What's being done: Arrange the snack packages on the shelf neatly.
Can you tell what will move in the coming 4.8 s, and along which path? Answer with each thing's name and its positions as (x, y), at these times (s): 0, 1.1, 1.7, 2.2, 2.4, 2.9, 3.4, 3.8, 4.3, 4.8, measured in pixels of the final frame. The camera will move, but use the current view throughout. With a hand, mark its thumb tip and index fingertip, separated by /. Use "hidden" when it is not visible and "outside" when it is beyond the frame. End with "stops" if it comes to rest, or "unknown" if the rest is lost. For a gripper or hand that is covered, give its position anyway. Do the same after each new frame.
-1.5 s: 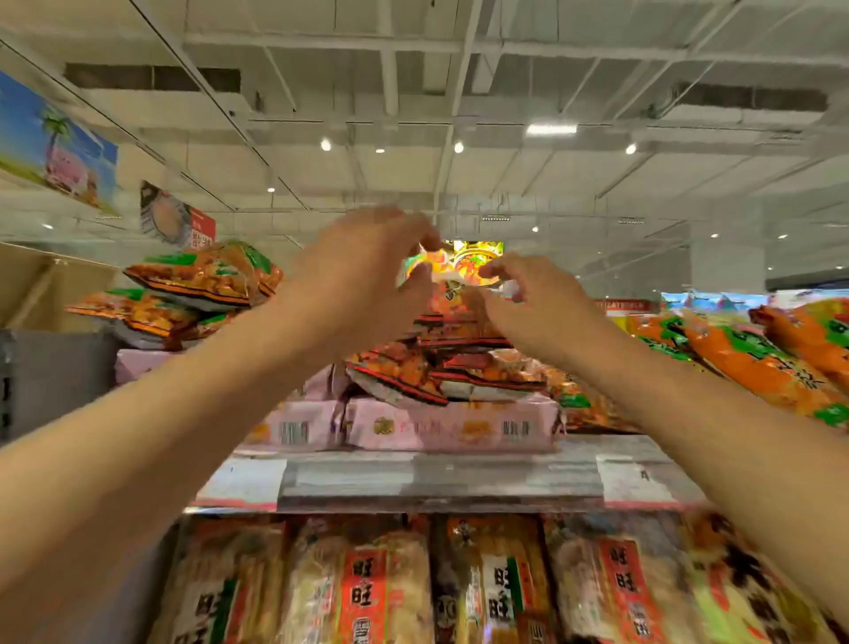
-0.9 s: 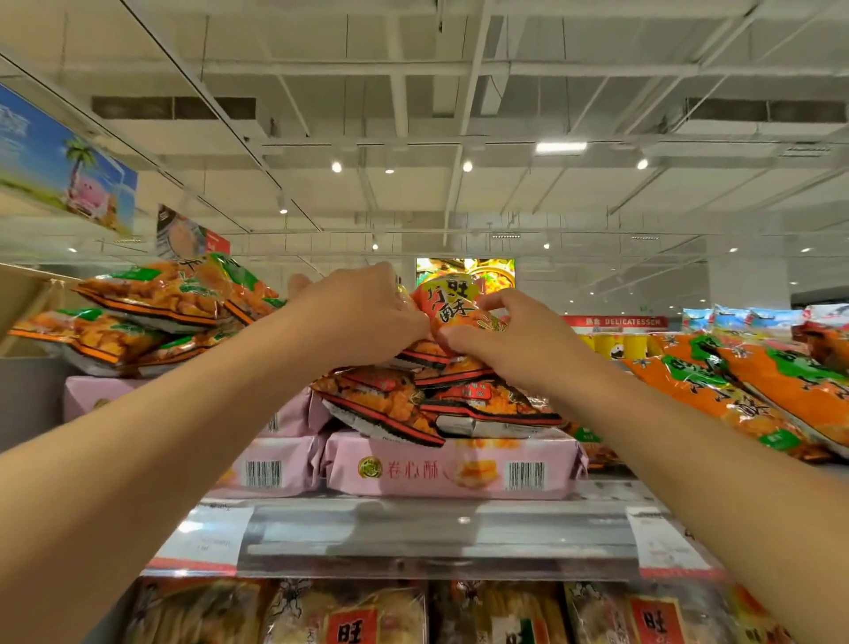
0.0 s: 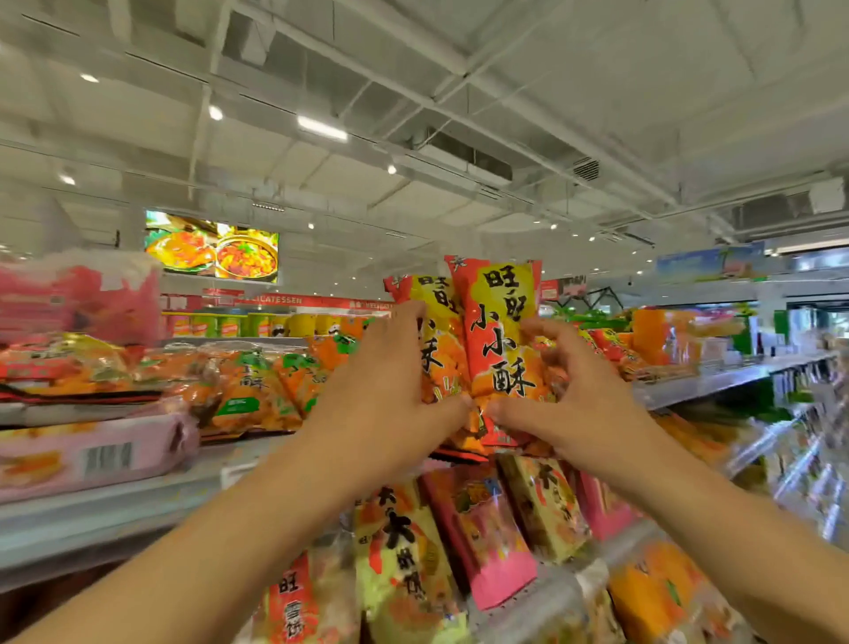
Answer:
red and yellow snack bag: (432, 352) (628, 334) (629, 334) (635, 347) (632, 348) (662, 346) stops
red and yellow snack bag: (501, 348) (660, 334) (628, 333) (625, 345) stops
red and yellow snack bag: (53, 378) (53, 378) (53, 378) (53, 378) (53, 378) (53, 378) (53, 378) (53, 378) (53, 378) (21, 376)
left hand: (480, 396)/(435, 290) (637, 349)/(603, 308) (627, 351)/(599, 322) (628, 356)/(599, 338) (622, 356)/(597, 340) (634, 353)/(614, 349) (566, 454)/(529, 430) (357, 537)/(310, 460) (173, 501)/(152, 441) outside
right hand: (483, 408)/(512, 318) (656, 362)/(672, 333) (633, 355)/(635, 331) (636, 362)/(623, 342) (637, 363)/(620, 345) (640, 372)/(624, 348) (525, 456)/(498, 392) (387, 475)/(361, 401) (146, 359)/(144, 372) outside/(58, 370)

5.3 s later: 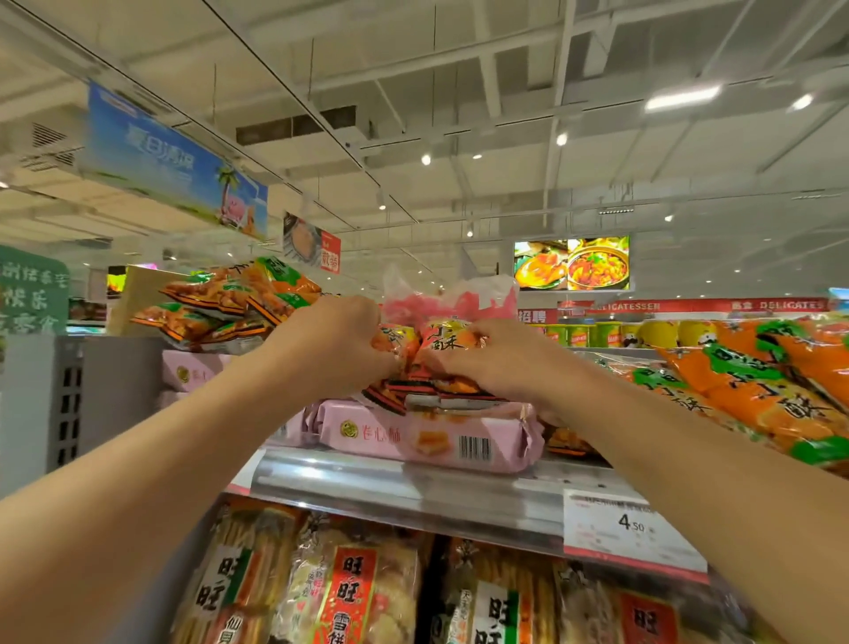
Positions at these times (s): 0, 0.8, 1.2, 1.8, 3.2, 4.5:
red and yellow snack bag: (394, 351) outside hidden outside outside outside
red and yellow snack bag: (451, 348) outside hidden outside outside outside
left hand: (397, 352)/(366, 343) outside unknown
right hand: (421, 350)/(454, 360) outside unknown

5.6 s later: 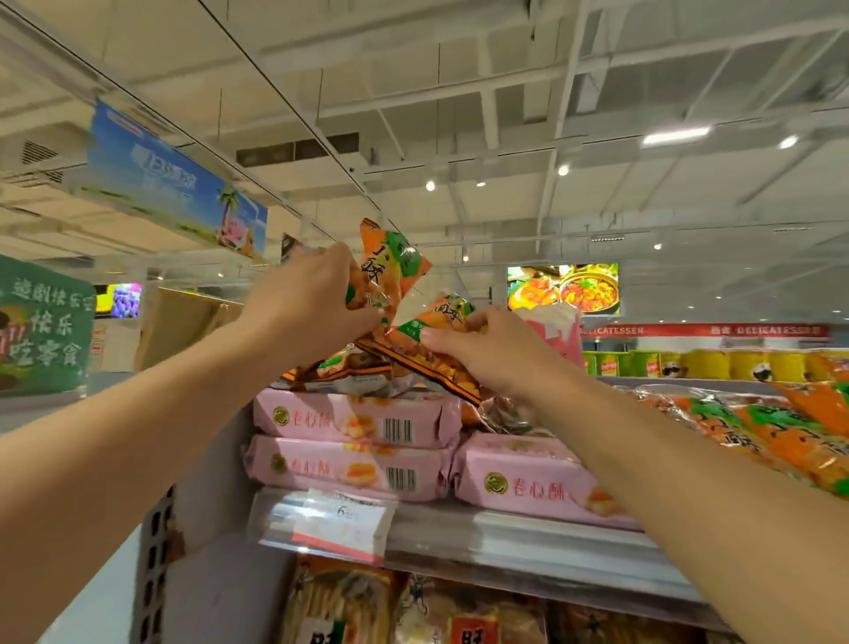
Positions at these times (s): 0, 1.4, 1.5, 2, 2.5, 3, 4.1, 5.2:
orange and green snack bag: (382, 276) outside outside outside outside outside stops
orange and green snack bag: (435, 332) outside outside outside outside outside stops
orange and green snack bag: (318, 368) (318, 368) (318, 368) (318, 368) (318, 368) (318, 368) (318, 368) (437, 286)
orange and green snack bag: (378, 368) (378, 368) (378, 368) (378, 368) (378, 368) (378, 368) (378, 368) (512, 278)
left hand: (384, 305)/(350, 276) outside outside outside outside outside (288, 319)/(274, 305) (462, 324)/(417, 290)
right hand: (419, 330)/(454, 329) outside outside outside outside outside (331, 353)/(351, 339) (483, 358)/(531, 267)

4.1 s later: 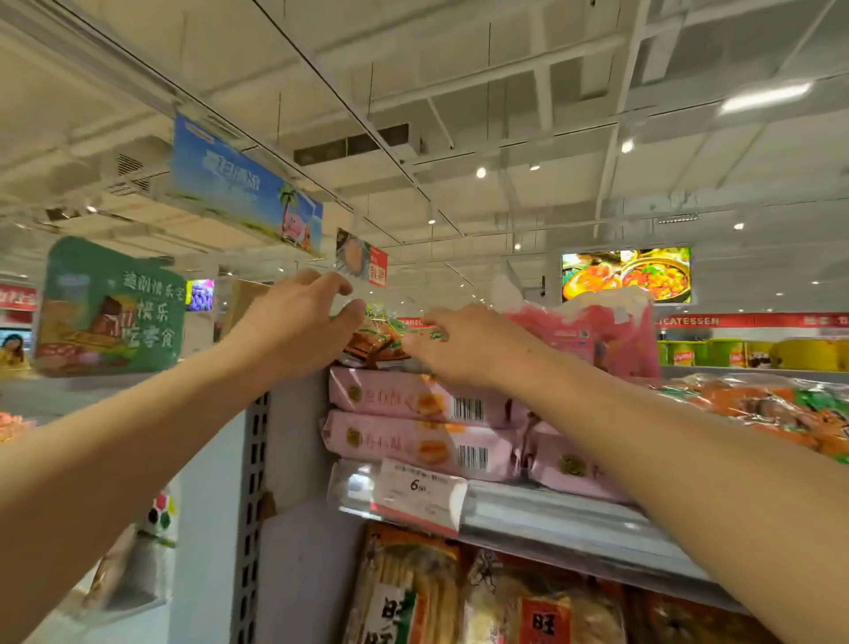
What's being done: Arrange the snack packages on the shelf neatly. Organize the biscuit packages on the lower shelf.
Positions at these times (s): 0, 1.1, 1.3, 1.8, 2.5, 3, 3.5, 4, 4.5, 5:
orange and green snack bag: (358, 340) (514, 258) (684, 307) outside outside outside stops
orange and green snack bag: (398, 341) (600, 248) (805, 294) outside outside outside stops
left hand: (362, 299)/(347, 287) (541, 300)/(494, 264) (736, 358)/(659, 287) outside outside outside outside outside outside outside
right hand: (404, 332)/(420, 320) (565, 334)/(620, 235) (753, 396)/(825, 264) outside outside outside outside outside outside outside

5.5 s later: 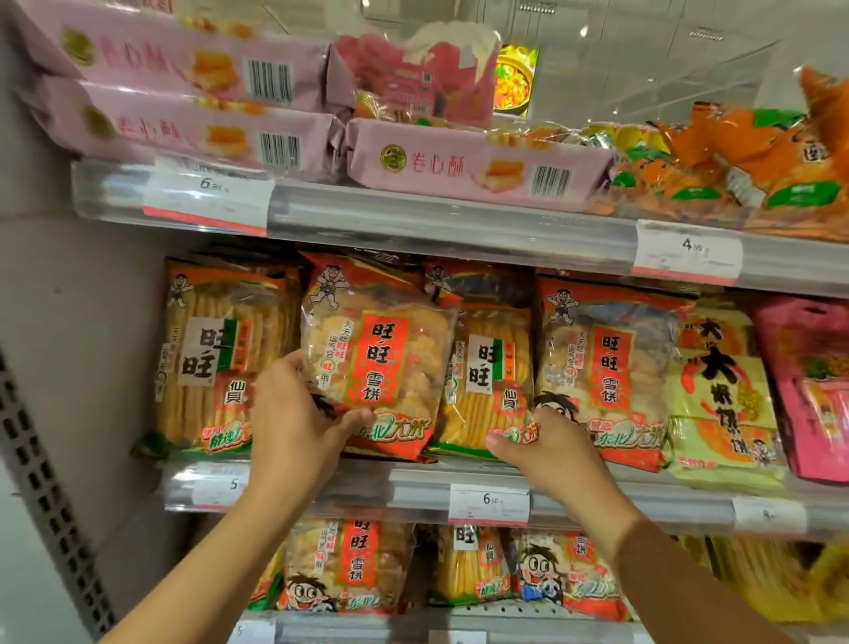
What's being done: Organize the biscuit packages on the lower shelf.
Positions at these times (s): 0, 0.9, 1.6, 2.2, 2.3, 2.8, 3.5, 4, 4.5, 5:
red-edged pack of round snow rice crackers: (377, 359) (233, 369) (485, 349) (467, 377) (466, 378) (463, 383) (463, 383) hidden hidden hidden
orange and green pack of senbei sticks: (484, 376) (369, 362) (337, 366) (337, 366) (337, 366) (337, 366) hidden hidden hidden hidden
pink bag of rice rolls: (812, 388) (812, 388) (812, 388) (812, 388) (812, 388) (812, 388) (812, 388) (812, 388) (829, 386) outside
left hand: (379, 415)/(329, 362) (224, 439)/(139, 379) (500, 408)/(436, 319) (477, 449)/(463, 379) (473, 454)/(461, 387) (575, 546)/(599, 476) (798, 580)/(791, 502) outside/(838, 432) outside outside
right hand: (485, 434)/(520, 437) (377, 439)/(383, 429) (526, 403)/(551, 354) (511, 430)/(522, 392) (511, 430)/(522, 393) (679, 510)/(692, 464) outside outside outside outside

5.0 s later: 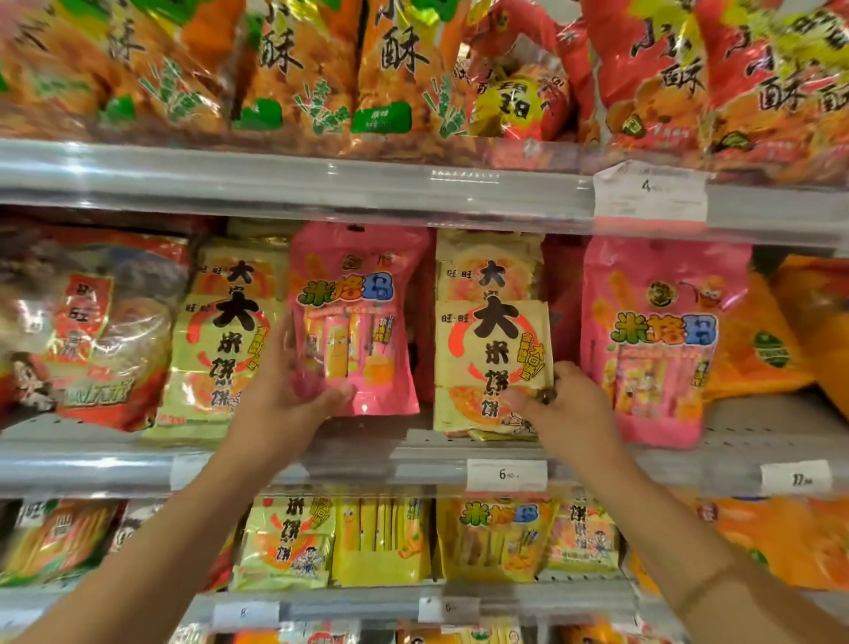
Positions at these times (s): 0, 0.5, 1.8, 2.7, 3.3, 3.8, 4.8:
pink bag of rice rolls: (352, 319) (174, 322) (495, 335) (488, 364) stops
pale yellow rice cracker pack: (492, 352) (353, 354) (340, 367) stops
left hand: (359, 391)/(298, 301) (170, 403)/(87, 307) (455, 387)/(439, 308) (363, 535)/(382, 471) outside (355, 572)/(321, 527) (379, 559)/(354, 558)
right hand: (500, 391)/(528, 389) (365, 381)/(394, 389) (501, 394)/(528, 355) (553, 529)/(547, 466) outside/(512, 615) (509, 570)/(525, 563) (570, 518)/(621, 511)

